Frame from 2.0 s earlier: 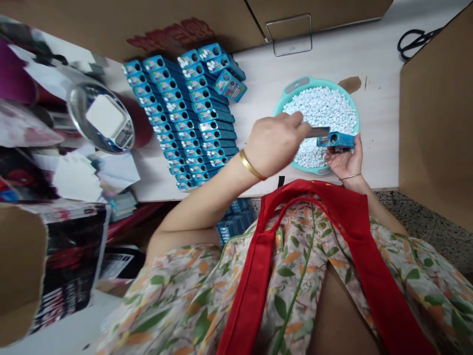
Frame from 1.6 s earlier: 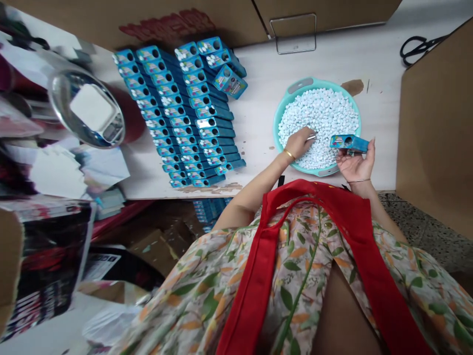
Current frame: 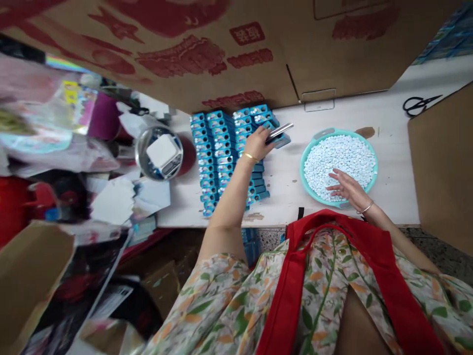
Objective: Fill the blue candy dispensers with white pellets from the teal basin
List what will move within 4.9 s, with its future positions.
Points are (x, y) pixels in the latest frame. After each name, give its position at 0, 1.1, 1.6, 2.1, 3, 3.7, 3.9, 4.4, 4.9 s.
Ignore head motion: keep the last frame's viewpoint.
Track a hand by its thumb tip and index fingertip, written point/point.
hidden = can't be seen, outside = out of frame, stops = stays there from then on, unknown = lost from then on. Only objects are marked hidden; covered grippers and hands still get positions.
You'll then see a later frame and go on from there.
metal scoop: (279, 130) (318, 177) (315, 178) (326, 175) (338, 176) (324, 164) (310, 170) (333, 171) (341, 177)
blue candy dispenser: (278, 141) (264, 139) stops
blue candy dispenser: hidden outside outside (376, 211) (358, 175) (355, 176) (370, 174) (371, 176) (352, 176)
left hand: (273, 143)/(269, 140) (316, 181)/(313, 178) (305, 185)/(306, 181) (324, 181)/(327, 175) (330, 180)/(330, 174) (312, 172)/(312, 169) (304, 176)/(306, 173) (323, 176)/(324, 171) (331, 178)/(331, 176)
right hand: (331, 175)/(328, 171) outside outside (388, 202)/(368, 192) (358, 183)/(355, 170) (355, 184)/(355, 170) (365, 182)/(371, 169) (367, 184)/(373, 171) (353, 184)/(351, 171)

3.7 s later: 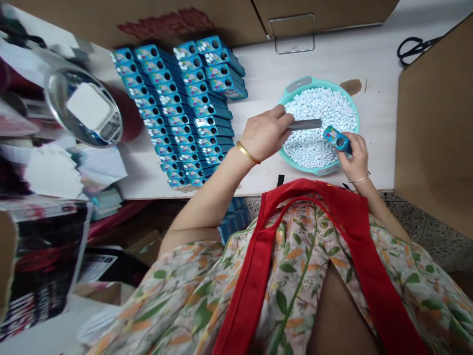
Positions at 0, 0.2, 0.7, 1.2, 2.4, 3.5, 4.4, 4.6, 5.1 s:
metal scoop: (303, 124) (291, 134) (316, 135) (320, 139) (313, 139) (297, 125) (316, 135) (319, 135) (325, 135)
blue candy dispenser: (338, 140) (353, 138) (355, 140) (334, 140) (350, 134) (340, 136) (351, 137) (338, 136) (333, 139)
left hand: (288, 133)/(290, 130) (284, 140)/(287, 137) (304, 141)/(306, 135) (308, 140)/(309, 138) (307, 143)/(308, 138) (286, 132)/(288, 131) (300, 140)/(305, 133) (304, 139)/(308, 133) (315, 135)/(323, 137)
right hand: (337, 150)/(339, 133) (347, 147)/(355, 132) (349, 150)/(358, 135) (334, 150)/(333, 134) (347, 140)/(356, 124) (335, 148)/(343, 130) (345, 147)/(355, 131) (336, 147)/(340, 131) (327, 146)/(329, 132)

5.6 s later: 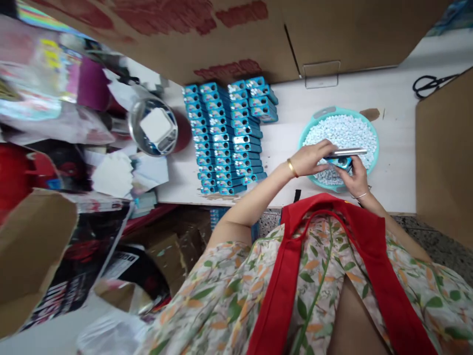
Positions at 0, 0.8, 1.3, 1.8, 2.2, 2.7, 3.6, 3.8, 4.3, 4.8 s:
metal scoop: (346, 153) (265, 117) (308, 157) (332, 157) (336, 158) (343, 159) (329, 155) (332, 156) (339, 156) (345, 156)
blue candy dispenser: (340, 162) (273, 124) stops
blue candy dispenser: hidden hidden hidden hidden (373, 169) (351, 160) (360, 160) (363, 159) (355, 155) (349, 159)
left hand: (333, 167)/(333, 153) (267, 125)/(267, 109) (299, 162)/(302, 159) (330, 162)/(334, 157) (324, 162)/(326, 155) (332, 158)/(331, 159) (328, 160)/(332, 155) (326, 160)/(328, 155) (324, 158)/(329, 153) (330, 153)/(330, 156)

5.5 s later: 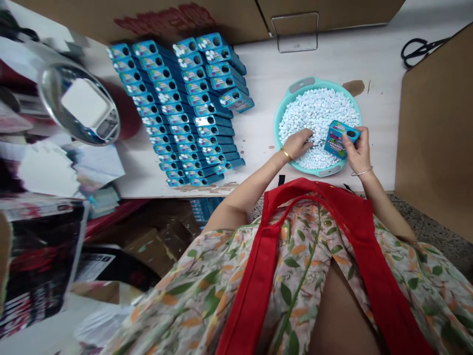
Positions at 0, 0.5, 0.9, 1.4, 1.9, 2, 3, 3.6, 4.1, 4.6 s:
metal scoop: (312, 140) (321, 142) (328, 144) (303, 143) (319, 140) (319, 139) (305, 142) (254, 111) (238, 93) (297, 147)
blue candy dispenser: (341, 139) (337, 140) (332, 140) (349, 136) (355, 138) (348, 138) (301, 151) (255, 122) (241, 105) (236, 106)
left hand: (311, 144)/(314, 137) (306, 144)/(310, 139) (321, 144)/(318, 145) (297, 148)/(300, 145) (305, 146)/(308, 139) (305, 145)/(309, 137) (303, 152)/(299, 147) (249, 129)/(246, 121) (239, 110)/(225, 89) (291, 153)/(292, 152)
right hand: (343, 139)/(347, 130) (331, 150)/(339, 134) (325, 150)/(331, 134) (341, 148)/(352, 131) (346, 148)/(358, 134) (339, 150)/(350, 134) (295, 161)/(304, 144) unknown

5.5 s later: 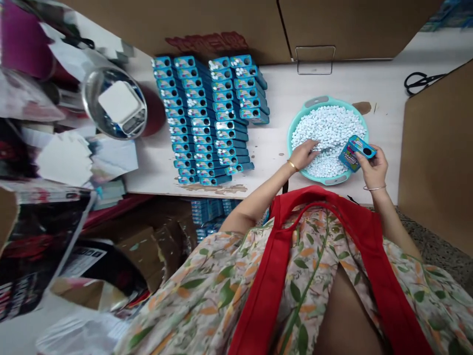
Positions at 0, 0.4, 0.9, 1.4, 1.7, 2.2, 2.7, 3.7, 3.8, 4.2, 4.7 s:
metal scoop: (324, 147) (328, 148) (331, 149) (306, 148) (321, 149) (329, 148) (330, 144) (329, 149) (330, 149) (330, 141) (324, 153)
blue candy dispenser: (357, 153) (345, 148) (336, 150) (361, 148) (364, 152) (340, 147) (339, 150) (343, 147) (339, 148) (342, 151) (361, 149)
left hand: (318, 152)/(320, 144) (318, 153)/(320, 147) (329, 146)/(321, 146) (299, 153)/(301, 150) (322, 153)/(325, 148) (316, 151)/(319, 146) (314, 145)/(317, 144) (317, 151)/(318, 146) (321, 150)/(320, 147) (313, 143)/(315, 143) (324, 156)/(326, 151)
right hand: (355, 154)/(362, 148) (343, 158)/(346, 143) (334, 159)/(335, 143) (355, 155)/(364, 143) (359, 158)/(368, 148) (338, 157)/(342, 143) (333, 160)/(338, 144) (338, 158)/(345, 143) (333, 158)/(340, 142) (335, 160)/(341, 143) (353, 158)/(363, 143)

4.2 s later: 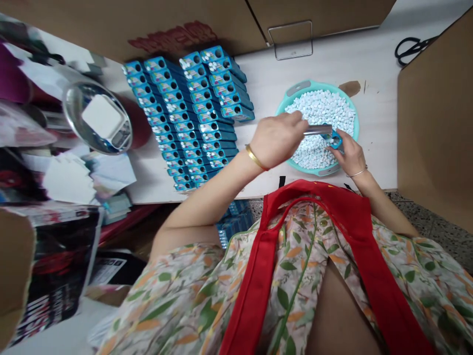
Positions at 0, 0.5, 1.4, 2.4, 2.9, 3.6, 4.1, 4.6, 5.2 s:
metal scoop: (316, 129) (316, 142) (320, 139) (238, 123) (293, 141) (311, 142) (320, 141) (321, 135) (309, 134)
blue candy dispenser: (333, 138) (352, 133) (326, 138) (245, 128) (243, 125) stops
blue candy dispenser: hidden hidden hidden hidden hidden (359, 155) (338, 143) (336, 143) (360, 140)
left hand: (298, 133)/(301, 133) (317, 145)/(319, 140) (311, 143)/(310, 140) (240, 132)/(240, 126) (281, 149)/(285, 143) (313, 146)/(315, 141) (307, 144)/(311, 140) (303, 136)/(306, 137) (311, 139)/(312, 133)
right hand: (326, 149)/(331, 130) (344, 144)/(354, 127) (319, 151)/(324, 132) unknown

